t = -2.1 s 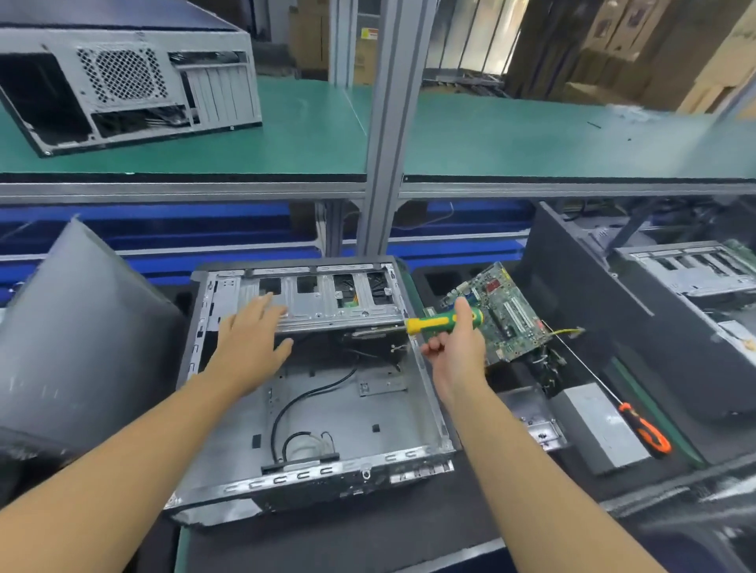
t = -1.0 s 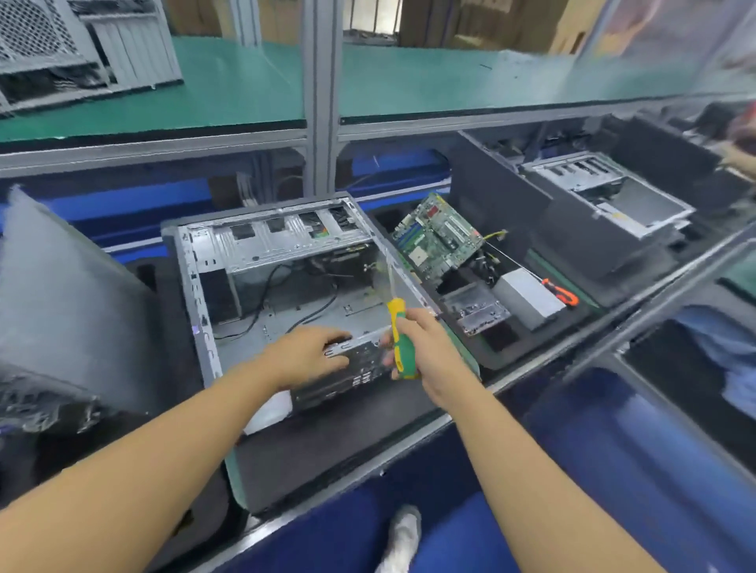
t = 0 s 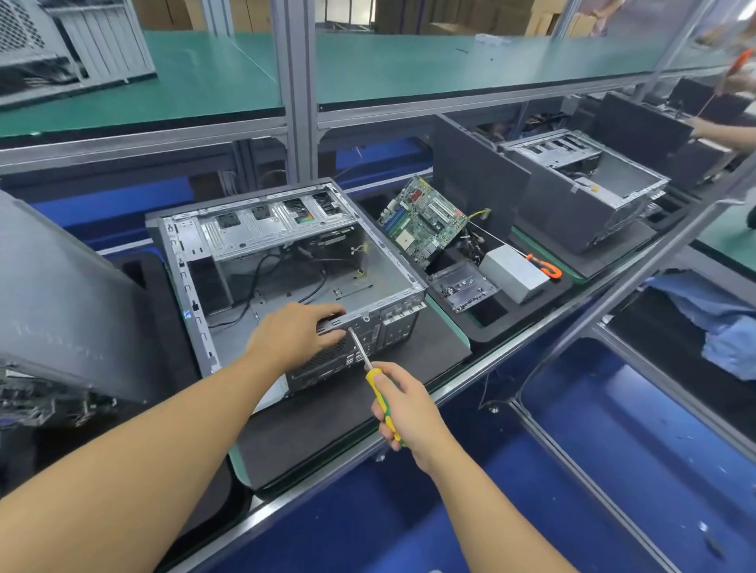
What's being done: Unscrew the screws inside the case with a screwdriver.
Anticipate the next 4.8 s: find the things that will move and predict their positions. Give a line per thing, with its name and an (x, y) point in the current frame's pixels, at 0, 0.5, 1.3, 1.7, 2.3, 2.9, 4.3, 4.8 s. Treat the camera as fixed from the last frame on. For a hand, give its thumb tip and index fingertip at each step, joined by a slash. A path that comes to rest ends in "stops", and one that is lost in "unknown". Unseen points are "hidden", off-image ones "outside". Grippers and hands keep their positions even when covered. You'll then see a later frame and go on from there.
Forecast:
left hand: (344, 328)/(342, 306) (344, 328)/(338, 310) (344, 331)/(339, 311) (344, 330)/(340, 310) (344, 330)/(340, 308) (344, 329)/(341, 308) (343, 330)/(341, 310) (343, 341)/(341, 352)
right hand: (375, 372)/(362, 367) (373, 373)/(361, 366) (373, 370)/(357, 387) (367, 381)/(383, 383) (365, 391)/(378, 385) (365, 396)/(382, 390) (394, 392)/(380, 404) (386, 391)/(387, 394)

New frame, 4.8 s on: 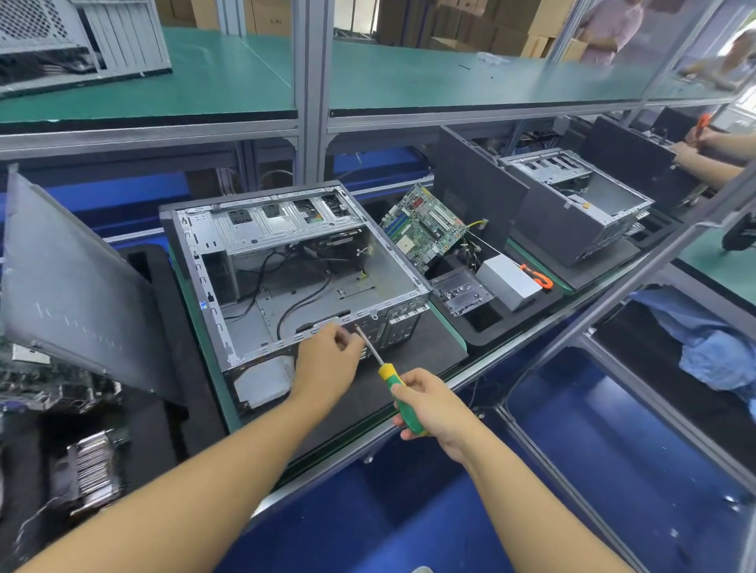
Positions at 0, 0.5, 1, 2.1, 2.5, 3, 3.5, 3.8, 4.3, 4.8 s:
green and yellow screwdriver: (390, 376) (395, 374) (423, 368) (520, 252) (460, 263) (397, 360) (333, 423) stops
left hand: (354, 337)/(352, 347) (364, 325)/(362, 330) (363, 348)/(370, 348) (471, 257)/(470, 261) (421, 263)/(431, 260) (308, 365)/(297, 356) (299, 363)/(293, 365) stops
right hand: (393, 386)/(393, 389) (397, 382)/(399, 382) (432, 381)/(429, 385) (523, 260)/(520, 268) (461, 271)/(463, 279) (393, 375)/(390, 375) (331, 417)/(326, 425) (326, 412)/(321, 419) (330, 418)/(321, 423) (332, 424)/(320, 426)

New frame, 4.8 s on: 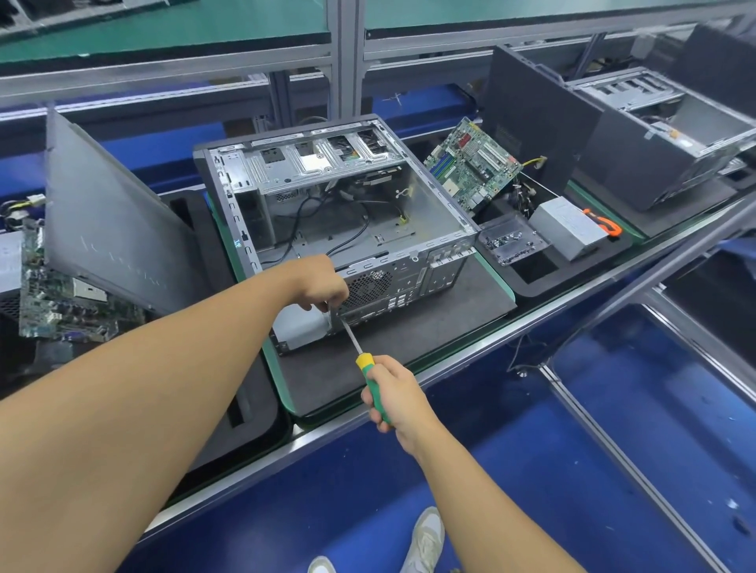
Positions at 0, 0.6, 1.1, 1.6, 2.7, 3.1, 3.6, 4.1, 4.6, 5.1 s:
left hand: (334, 301)/(332, 307) (333, 301)/(331, 307) (333, 301)/(333, 307) (332, 301)/(335, 307) (334, 302)/(333, 306) (332, 302)/(333, 305) (333, 301)/(334, 304) (333, 303)/(332, 306) (343, 287)/(345, 294) (350, 313)/(351, 315)
right hand: (369, 367)/(357, 368) (372, 376)/(358, 371) (374, 369)/(356, 367) (372, 373)/(374, 374) (363, 378)/(379, 373) (367, 383)/(381, 377) (370, 378)/(372, 383) (370, 365)/(363, 379) stops

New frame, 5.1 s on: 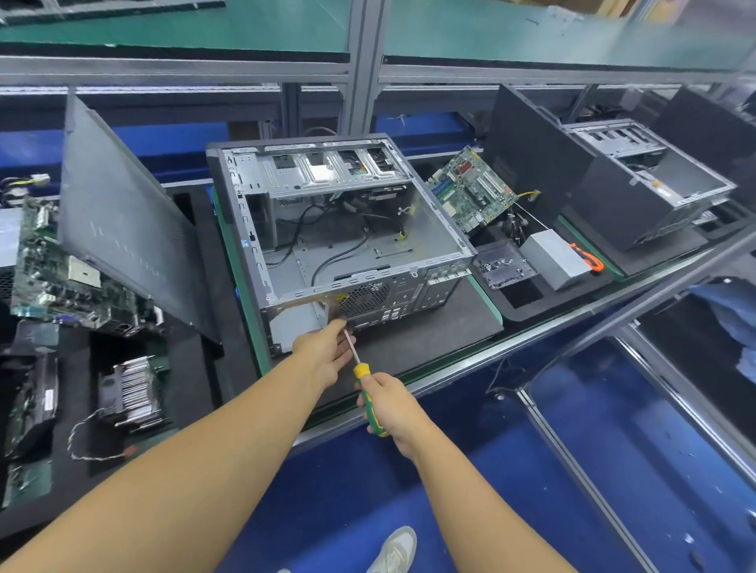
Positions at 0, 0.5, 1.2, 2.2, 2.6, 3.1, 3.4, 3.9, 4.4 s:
green and yellow screwdriver: (363, 373) (367, 373) (507, 321) (539, 247) (494, 251) (470, 347) (418, 339) (378, 348) (366, 352)
left hand: (345, 321)/(347, 323) (344, 325)/(345, 326) (460, 320)/(471, 334) (529, 211)/(544, 211) (403, 289)/(375, 273) (350, 300)/(382, 273) (340, 304)/(352, 273) (346, 299)/(343, 274) (333, 295)/(345, 272)
right hand: (365, 375)/(354, 388) (371, 373)/(361, 388) (507, 328)/(491, 335) (536, 250)/(524, 257) (491, 258)/(476, 260) (465, 356)/(447, 357) (416, 352)/(397, 357) (379, 356)/(368, 368) (367, 358)/(354, 370)

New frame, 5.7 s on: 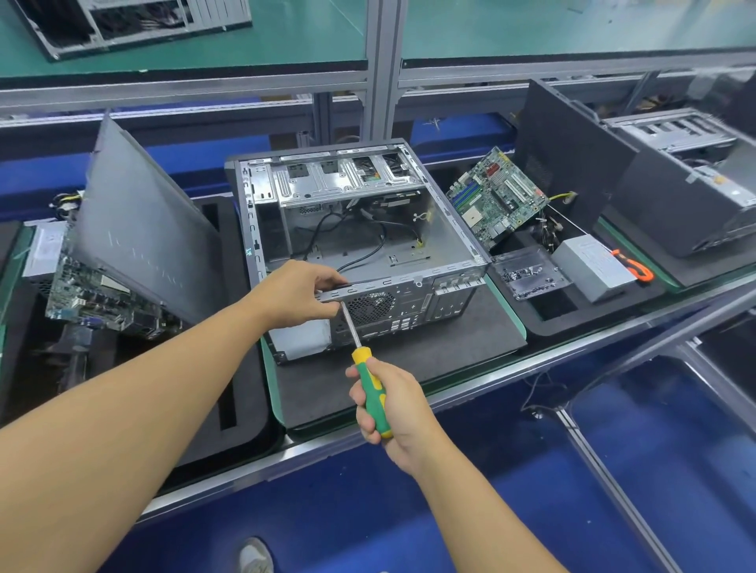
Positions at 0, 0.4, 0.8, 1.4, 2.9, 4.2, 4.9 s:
left hand: (337, 307)/(346, 284) (338, 308)/(347, 287) (338, 308)/(347, 287) (341, 305)/(346, 290) (340, 306)/(344, 288) (338, 306)/(354, 287) (339, 308)/(351, 304)
right hand: (367, 364)/(345, 378) (361, 364)/(362, 379) (362, 360)/(345, 381) (363, 358)/(359, 373) (361, 379)/(379, 375) (354, 374)/(369, 371) (358, 363)/(361, 374)

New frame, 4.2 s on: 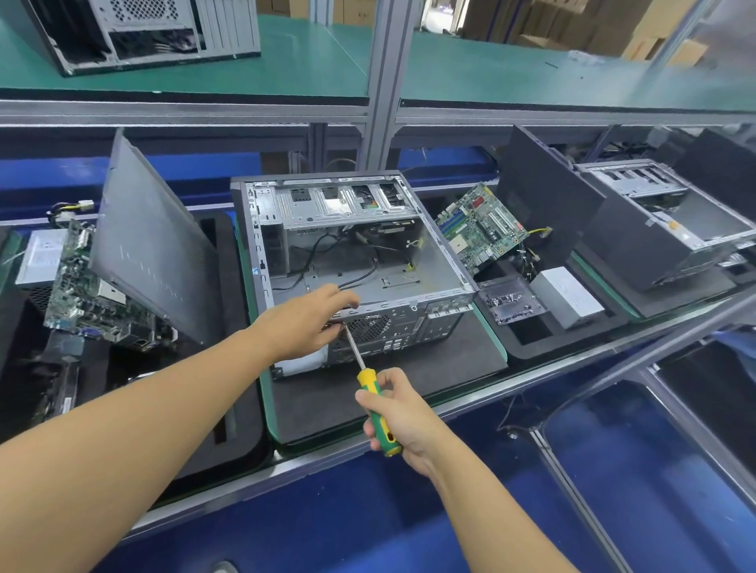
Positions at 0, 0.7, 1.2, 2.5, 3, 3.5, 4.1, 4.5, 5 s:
green and yellow screwdriver: (369, 380) (364, 381) (376, 383) (445, 320) (485, 270) (522, 256) (532, 288) (530, 283) (490, 245)
left hand: (338, 326)/(355, 308) (339, 328)/(350, 325) (337, 327)/(338, 323) (413, 281)/(412, 279) (469, 263)/(471, 249) (502, 251)/(506, 243) (485, 247)/(488, 249) (475, 228)/(485, 230) (382, 295)/(376, 294)
right hand: (354, 391)/(367, 389) (358, 381)/(359, 392) (371, 383)/(374, 394) (436, 327)/(437, 327) (464, 258)/(462, 273) (504, 258)/(505, 262) (532, 298)/(531, 298) (529, 289)/(529, 292) (480, 253)/(479, 255)

